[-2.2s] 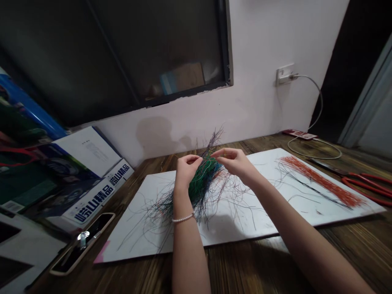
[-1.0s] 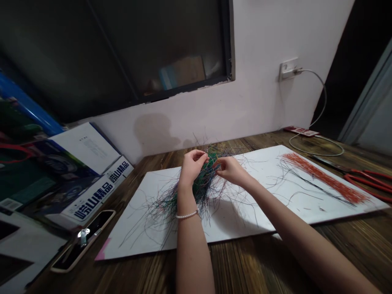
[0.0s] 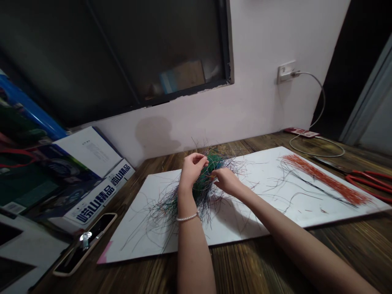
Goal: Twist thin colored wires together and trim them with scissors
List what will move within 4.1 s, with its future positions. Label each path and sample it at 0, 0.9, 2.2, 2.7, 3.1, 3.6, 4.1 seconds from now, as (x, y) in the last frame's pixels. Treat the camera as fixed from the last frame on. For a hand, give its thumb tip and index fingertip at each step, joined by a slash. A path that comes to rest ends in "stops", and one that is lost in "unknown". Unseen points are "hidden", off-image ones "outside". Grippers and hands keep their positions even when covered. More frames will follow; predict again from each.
left hand: (208, 158)/(207, 160) (207, 158)/(207, 160) (203, 159)/(202, 159) (197, 154)/(197, 144) (214, 157)/(217, 156) (214, 154)/(215, 155) (209, 150)/(210, 150)
right hand: (217, 183)/(211, 182) (213, 180)/(211, 182) (213, 186)/(210, 187) (217, 172)/(218, 176) (218, 160)/(219, 162) (221, 159)/(218, 159) (232, 147)/(226, 143)

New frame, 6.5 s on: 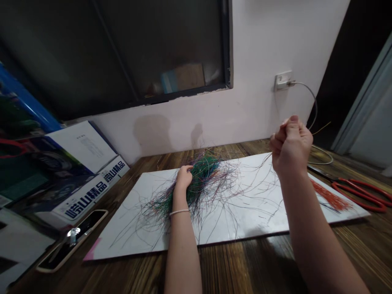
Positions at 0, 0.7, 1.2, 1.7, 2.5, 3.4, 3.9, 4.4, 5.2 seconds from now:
small bunch of thin yellow wires: (276, 149) (272, 151) (272, 151) (269, 152) (263, 157) (219, 172) (234, 164) (260, 154) (258, 155)
tangled bundle of green and multicolored wires: (191, 188) (192, 188) (192, 187) (192, 187) (182, 189) stops
left hand: (195, 168)/(193, 166) (196, 173)/(193, 173) (197, 170)/(194, 167) (197, 168)/(194, 165) (188, 162)/(190, 159) (203, 162)/(205, 161) (201, 160)/(203, 158) (219, 153)/(223, 160) (232, 156)/(239, 158)
right hand: (293, 112)/(287, 130) (283, 113)/(279, 130) (281, 114)/(279, 131) (275, 117)/(275, 132) (262, 122)/(265, 135) (216, 170)/(208, 157) (230, 154)/(226, 139) (260, 141)/(259, 117) (256, 134)/(250, 114)

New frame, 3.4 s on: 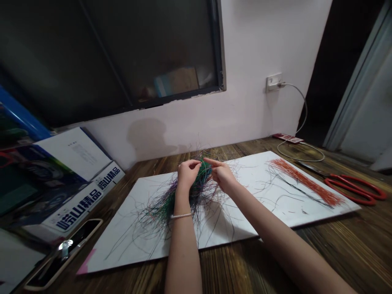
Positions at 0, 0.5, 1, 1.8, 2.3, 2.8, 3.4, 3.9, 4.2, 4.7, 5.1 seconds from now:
small bunch of thin yellow wires: (216, 175) (229, 166) (254, 155) (252, 156) (243, 163) (238, 158) (229, 147) (227, 148) stops
left hand: (200, 165)/(201, 164) (197, 163)/(199, 161) (214, 156)/(218, 163) (227, 158)/(233, 160) (225, 149)/(230, 154) (240, 156)/(245, 167) (232, 146)/(229, 162) (235, 148)/(229, 164) stops
right hand: (212, 172)/(203, 160) (226, 156)/(221, 141) (253, 142)/(251, 119) (249, 136)/(242, 117) (233, 148)/(218, 135) (242, 133)/(231, 117) (243, 129)/(241, 110) (245, 137)/(234, 129) (245, 135)/(235, 132) (244, 137)/(236, 131) (242, 135)/(236, 127)

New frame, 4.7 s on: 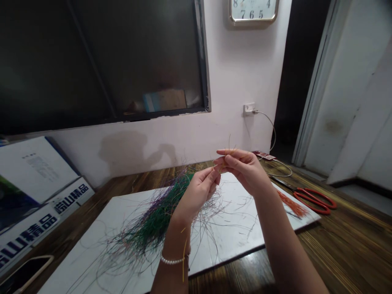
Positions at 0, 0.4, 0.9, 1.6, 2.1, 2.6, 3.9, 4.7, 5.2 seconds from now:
small bunch of thin yellow wires: (213, 170) (212, 169) (212, 169) (216, 172) (210, 173) (208, 177) stops
left hand: (221, 170)/(216, 184) (219, 169)/(214, 184) (217, 169)/(214, 183) (220, 177)/(226, 184) (215, 175)/(218, 185) (216, 170)/(219, 172) (211, 168)/(214, 169) stops
right hand: (225, 158)/(219, 153) (224, 156)/(219, 149) (226, 156)/(223, 150) (216, 164)/(213, 163) (209, 168)/(206, 169) (215, 165)/(215, 145) (216, 171)/(202, 152) (220, 171)/(204, 156) (217, 170)/(203, 154)

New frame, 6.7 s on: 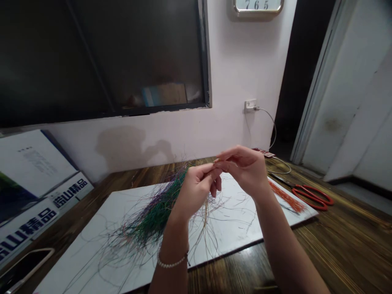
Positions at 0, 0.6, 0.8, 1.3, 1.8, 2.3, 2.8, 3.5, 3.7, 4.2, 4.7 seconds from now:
small bunch of thin yellow wires: (207, 194) (208, 193) (208, 195) (209, 194) (211, 177) (225, 169) (238, 174) (254, 182) (253, 180) (261, 178) (212, 155)
left hand: (222, 169)/(221, 186) (223, 167)/(220, 186) (223, 167)/(221, 185) (221, 165)/(220, 182) (223, 172)/(222, 190) (222, 170)/(235, 183) (237, 176)/(241, 194) (250, 186)/(257, 199) (246, 187)/(250, 203) (262, 206)/(256, 224) (224, 165)/(225, 179)
right hand: (217, 164)/(219, 159) (218, 161)/(217, 158) (219, 161)/(216, 158) (221, 161)/(213, 150) (222, 167)/(220, 155) (249, 145)/(248, 152) (260, 141)/(259, 152) (282, 141)/(277, 156) (292, 135)/(284, 150) (289, 129)/(284, 136) (257, 137)/(253, 129)

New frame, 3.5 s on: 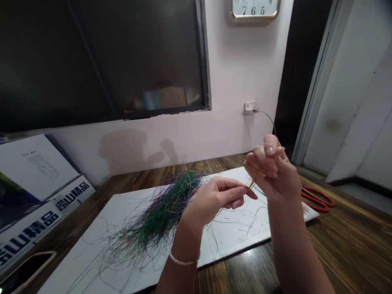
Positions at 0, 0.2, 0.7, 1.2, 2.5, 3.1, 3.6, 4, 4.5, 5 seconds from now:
small bunch of thin yellow wires: (251, 185) (250, 182) (258, 180) (210, 157) (185, 156) (180, 153) (197, 150) (224, 150) (231, 157) (221, 162)
left hand: (248, 188)/(255, 201) (244, 189)/(249, 205) (260, 208)/(255, 226) (223, 167)/(223, 181) (196, 160)/(196, 173) (191, 157)/(192, 169) (206, 164)/(208, 178) (218, 176)/(223, 188) (223, 184)/(224, 198) (220, 181)/(229, 193)
right hand: (277, 144)/(273, 158) (286, 139)/(280, 153) (284, 132)/(280, 139) (255, 139)/(251, 132) (201, 178)/(206, 192) (203, 173)/(199, 186) (215, 164)/(211, 170) (214, 161)/(217, 165) (224, 163)/(224, 165) (213, 175)/(217, 176)

